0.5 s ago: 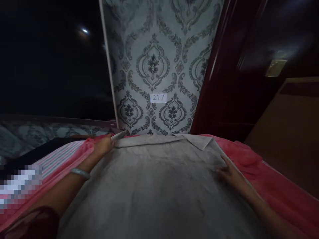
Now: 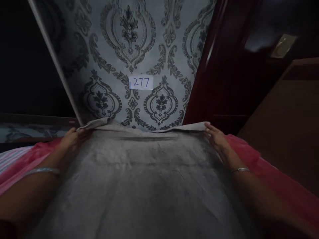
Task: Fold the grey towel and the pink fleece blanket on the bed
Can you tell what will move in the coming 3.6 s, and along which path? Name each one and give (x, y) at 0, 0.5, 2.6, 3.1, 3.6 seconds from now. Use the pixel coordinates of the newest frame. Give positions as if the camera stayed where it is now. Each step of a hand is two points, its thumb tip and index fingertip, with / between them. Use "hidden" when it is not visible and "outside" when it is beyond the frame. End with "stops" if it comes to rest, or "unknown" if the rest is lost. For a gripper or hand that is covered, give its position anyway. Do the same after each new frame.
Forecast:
plain grey towel: (145, 181) (145, 176) (125, 209) stops
grey towel with striped border: hidden hidden hidden (206, 224) outside
right hand: (203, 129)/(202, 125) (196, 134)/(199, 129) unknown

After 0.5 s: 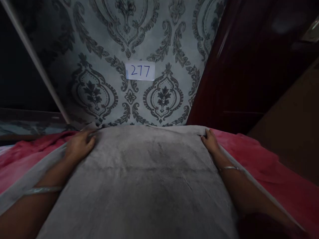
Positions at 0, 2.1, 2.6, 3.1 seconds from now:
plain grey towel: (145, 179) (116, 232) stops
left hand: (98, 136)/(98, 131) outside unknown

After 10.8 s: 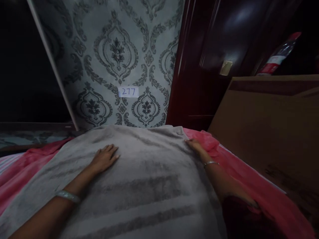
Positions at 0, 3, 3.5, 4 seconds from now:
grey towel with striped border: (130, 179) (131, 194) stops
left hand: (117, 155)/(118, 148) outside outside outside

